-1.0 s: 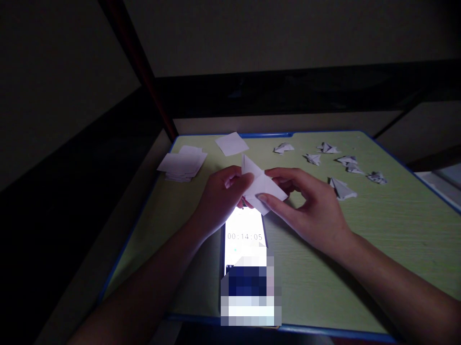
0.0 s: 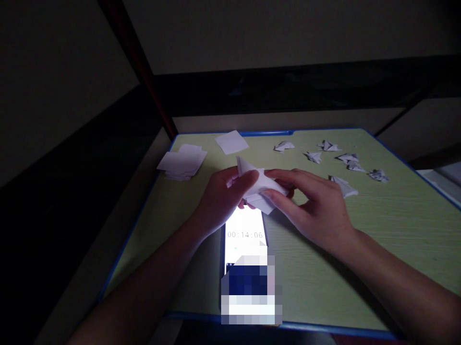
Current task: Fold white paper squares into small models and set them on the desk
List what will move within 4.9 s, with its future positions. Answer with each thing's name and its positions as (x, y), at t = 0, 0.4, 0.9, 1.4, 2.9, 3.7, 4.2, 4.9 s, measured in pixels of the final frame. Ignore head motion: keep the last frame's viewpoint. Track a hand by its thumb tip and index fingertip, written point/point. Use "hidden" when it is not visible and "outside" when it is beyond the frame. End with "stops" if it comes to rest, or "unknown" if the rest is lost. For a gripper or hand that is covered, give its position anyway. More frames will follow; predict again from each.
partly folded white paper: (259, 187) (268, 181) (265, 176) (265, 175) (267, 185) (267, 181) (266, 181) (270, 185)
left hand: (260, 174)/(257, 187) (265, 180)/(264, 183) (253, 176)/(249, 178) (252, 178)/(250, 176) (255, 188)/(253, 188) (256, 189)/(260, 183) (256, 187)/(259, 184) (260, 190)/(255, 194)
right hand: (266, 193)/(262, 179) (282, 175)/(281, 184) (280, 169)/(283, 182) (278, 174)/(280, 181) (272, 188)/(277, 197) (270, 189)/(270, 191) (271, 188)/(273, 195) (272, 188)/(276, 196)

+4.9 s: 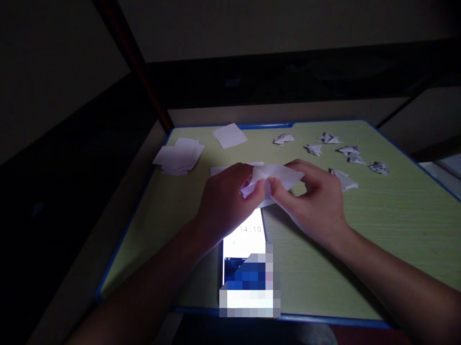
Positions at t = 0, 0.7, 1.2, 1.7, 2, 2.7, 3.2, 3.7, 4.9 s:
partly folded white paper: (269, 178) (257, 176) (261, 175) (265, 174) (260, 176) stops
left hand: (258, 184)/(254, 188) (250, 179)/(247, 182) (255, 179)/(256, 178) (261, 186)/(263, 179) (254, 178)/(254, 178) (250, 170)/(252, 166) (251, 164)/(260, 176) (255, 170)/(255, 176) (253, 170)/(257, 172)
right hand: (271, 181)/(276, 189) (267, 187)/(267, 187) (268, 182)/(265, 180) (269, 180)/(267, 180) (267, 181)/(264, 179) (273, 174)/(275, 170) (273, 171)/(279, 169) (294, 153)/(272, 167) (276, 158)/(247, 187)

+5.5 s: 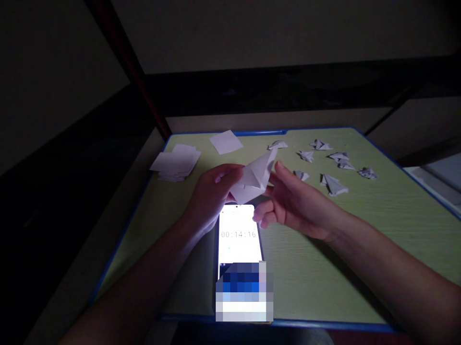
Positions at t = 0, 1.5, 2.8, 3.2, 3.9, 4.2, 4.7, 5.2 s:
partly folded white paper: (254, 178) (253, 182) (258, 191) (262, 192) (254, 188) (269, 183) (262, 185) (257, 190)
left hand: (246, 171)/(246, 173) (248, 178)/(247, 180) (254, 179)/(253, 182) (257, 186)/(257, 185) (253, 176)/(250, 186) (255, 173)/(258, 182) (253, 183)/(252, 178) (255, 180)/(254, 175)
right hand: (268, 167)/(248, 183) (270, 187)/(258, 181) (261, 183)/(264, 176) (263, 183)/(263, 176) (260, 188)/(263, 181) (272, 174)/(275, 173) (276, 166)/(272, 176) (264, 178)/(266, 181)

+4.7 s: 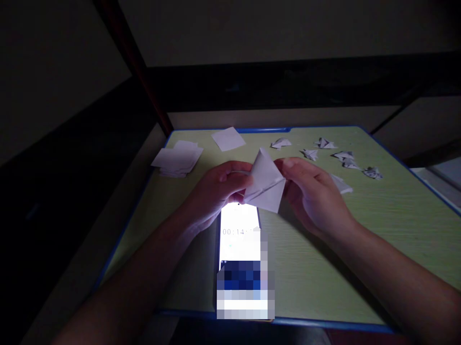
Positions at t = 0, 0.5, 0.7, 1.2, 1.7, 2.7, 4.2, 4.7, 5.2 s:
partly folded white paper: (264, 182) (260, 187) (263, 179) (259, 182) (255, 183) (257, 189) (260, 201) stops
left hand: (256, 179)/(255, 174) (258, 176)/(256, 172) (267, 187)/(257, 166) (250, 174)/(249, 170) (253, 177)/(250, 176) (251, 171)/(249, 183) (254, 191)/(256, 196) (257, 193)/(257, 198) (257, 194)/(257, 198)
right hand: (280, 163)/(275, 172) (267, 174)/(269, 178) (268, 175)/(270, 176) (265, 185)/(267, 177) (261, 186)/(261, 183) (264, 185)/(262, 183) (257, 196)/(264, 193) stops

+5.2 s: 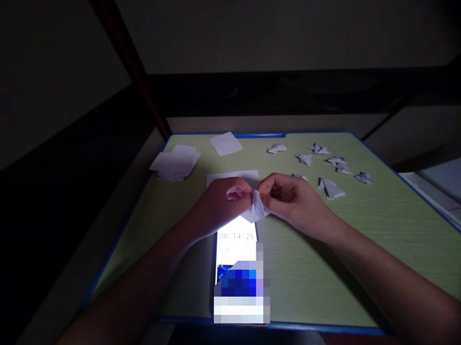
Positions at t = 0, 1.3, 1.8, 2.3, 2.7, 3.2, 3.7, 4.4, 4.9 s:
partly folded white paper: (256, 205) (260, 207) (258, 206) (256, 190) (260, 187) (256, 190) (253, 191) (255, 187) (267, 188)
left hand: (254, 198)/(253, 202) (251, 192)/(248, 205) (253, 189)/(249, 201) (246, 182)/(246, 194) (253, 190)/(252, 182) (246, 189)/(246, 192) (244, 189)/(245, 192) (248, 187)/(250, 187) (254, 190)/(256, 185)
right hand: (257, 201)/(261, 200) (257, 197)/(258, 194) (259, 194)/(260, 193) (258, 191)/(258, 191) (267, 183)/(266, 194) (259, 192)/(257, 194) (259, 196)/(260, 200) (262, 195)/(256, 195) (266, 187)/(272, 197)

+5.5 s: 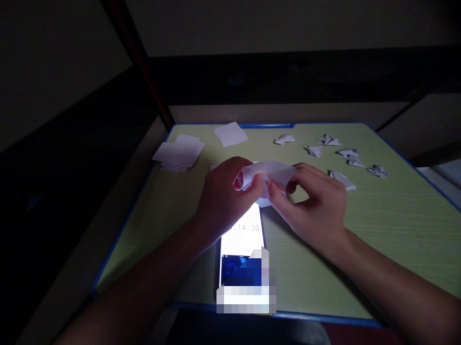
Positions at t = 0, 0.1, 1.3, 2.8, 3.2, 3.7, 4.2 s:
left hand: (255, 178)/(254, 177) (255, 179)/(255, 178) (264, 182)/(263, 186) (255, 182)/(255, 187) stops
right hand: (269, 186)/(283, 201) (269, 185)/(285, 201) (274, 175)/(282, 187) (266, 183)/(276, 193) (267, 182)/(276, 193) (267, 182)/(278, 195) (267, 182)/(275, 193)

